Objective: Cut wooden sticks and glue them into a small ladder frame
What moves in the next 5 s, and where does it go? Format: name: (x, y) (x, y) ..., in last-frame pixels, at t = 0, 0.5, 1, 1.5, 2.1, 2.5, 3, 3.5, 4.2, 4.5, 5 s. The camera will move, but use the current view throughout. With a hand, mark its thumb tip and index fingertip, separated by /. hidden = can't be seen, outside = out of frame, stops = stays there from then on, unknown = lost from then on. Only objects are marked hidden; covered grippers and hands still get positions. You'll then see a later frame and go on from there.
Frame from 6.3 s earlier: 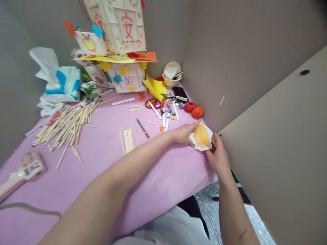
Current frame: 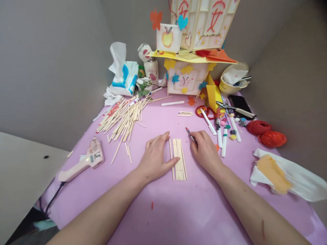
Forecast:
red and grey pen: (193, 137) (195, 137) (209, 135) stops
small bunch of wooden sticks: (180, 159) (180, 159) (180, 159) (180, 160) (180, 160) (187, 159) (208, 156) (206, 151) stops
long wooden stick: hidden hidden hidden hidden (174, 159) (174, 159) (175, 160) (175, 159) (187, 159) (187, 159) (186, 152)
left hand: (177, 159)/(171, 133) (169, 157)/(172, 137) (165, 157)/(172, 143) (169, 162)/(177, 163) (171, 160)/(176, 161) (171, 161)/(177, 161) (171, 161)/(176, 161) (171, 161)/(176, 162) (173, 162)/(173, 162) stops
right hand: (193, 141)/(189, 135) (197, 139)/(192, 134) (209, 136)/(205, 129) (183, 163)/(176, 165) (177, 165)/(175, 164) (184, 160)/(182, 162) (206, 152)/(203, 151) (176, 163)/(177, 166) (189, 160)/(189, 161) (188, 160)/(189, 161) (190, 158)/(190, 158)

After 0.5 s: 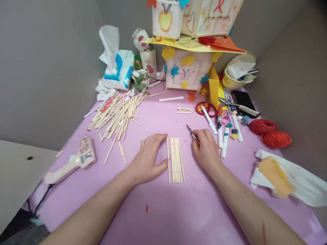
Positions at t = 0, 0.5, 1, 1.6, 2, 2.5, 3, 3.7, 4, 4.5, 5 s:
red and grey pen: (195, 137) (210, 134) stops
small bunch of wooden sticks: (178, 160) (178, 160) (178, 162) (178, 163) (186, 162) (208, 159) stops
long wooden stick: hidden hidden hidden (172, 160) (172, 160) (172, 160) (173, 159) (185, 159) (185, 158) (185, 152) (184, 157)
left hand: (165, 159)/(169, 137) (162, 158)/(170, 144) (166, 164)/(174, 165) (168, 162)/(174, 163) (168, 163)/(174, 163) (168, 163)/(174, 163) (168, 163)/(173, 164) (170, 164)/(170, 163) stops
right hand: (197, 139)/(191, 133) (210, 136)/(205, 128) (181, 165)/(173, 167) (174, 168)/(172, 166) (182, 161)/(180, 163) (206, 153)/(203, 151) (174, 165)/(174, 167) (188, 161)/(188, 162) (186, 161)/(187, 163) (189, 159)/(188, 159) (191, 149)/(191, 153)

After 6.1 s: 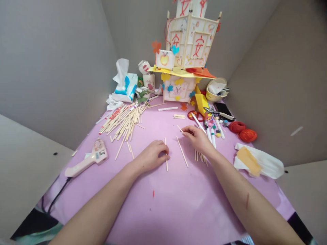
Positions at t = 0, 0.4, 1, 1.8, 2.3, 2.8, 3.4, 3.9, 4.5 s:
short wooden stick: (180, 129) (182, 139) (168, 142) (178, 140) (180, 142) (176, 145) stops
pink hot glue gun: (92, 157) (92, 157) (92, 157) (92, 157) (89, 162) (148, 157) stops
left hand: (170, 157)/(169, 156) (170, 157)/(170, 156) (169, 157)/(170, 155) (88, 168)/(90, 152) (109, 167)/(108, 157) (156, 162)/(158, 165) (157, 163)/(157, 169) stops
right hand: (184, 133)/(181, 132) (184, 141)/(182, 141) (172, 142)/(170, 143) (181, 142)/(179, 143) (184, 145)/(181, 146) (181, 148)/(178, 148) stops

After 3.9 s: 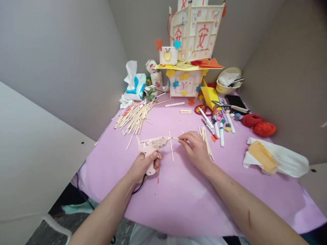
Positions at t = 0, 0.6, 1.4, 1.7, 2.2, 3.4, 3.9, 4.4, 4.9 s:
long wooden stick: (171, 146) (171, 146) (171, 146) (171, 146) (171, 146) (168, 149) (164, 149) (155, 142) (156, 140)
short wooden stick: (177, 139) (177, 139) (181, 136) (180, 136) (182, 134) (170, 135) (170, 135) (170, 133) (171, 132)
pink hot glue gun: (151, 148) (151, 148) (132, 147) (108, 151) (112, 148) stops
left hand: (158, 152)/(159, 159) (158, 153)/(159, 159) (141, 151)/(143, 151) (113, 155)/(110, 152) (129, 153)/(120, 144) (169, 144)/(166, 146) (163, 143)/(162, 144) (154, 141)/(155, 142) (160, 134)/(159, 132)
right hand: (180, 140)/(179, 141) (181, 140)/(179, 141) (182, 138)/(180, 138) (181, 139)/(180, 139) (184, 135)/(181, 135) (175, 136)/(172, 136) (174, 135)/(172, 136) stops

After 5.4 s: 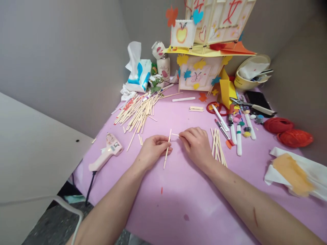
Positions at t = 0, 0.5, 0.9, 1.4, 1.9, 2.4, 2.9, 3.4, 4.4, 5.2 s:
left hand: (171, 143)/(170, 141) (171, 144)/(169, 142) (171, 145)/(170, 142) (172, 145)/(170, 142) (172, 145)/(170, 142) (172, 145)/(171, 142) (167, 145)/(169, 143) (169, 147)/(169, 145) (169, 148)/(171, 134) (170, 147)/(171, 134)

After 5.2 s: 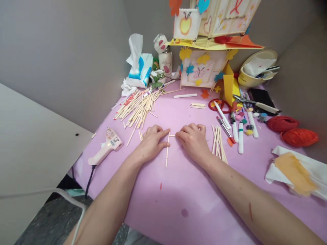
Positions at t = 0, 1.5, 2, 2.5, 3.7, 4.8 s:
long wooden stick: hidden hidden hidden hidden (198, 145) (184, 156)
pink hot glue gun: (109, 145) (109, 145) (109, 145) (109, 145) hidden (153, 157)
right hand: (179, 135)/(177, 138) (178, 137)/(177, 139) (179, 137)/(177, 139) (179, 136)/(177, 135) (203, 150)/(202, 150) (187, 164)/(182, 159)

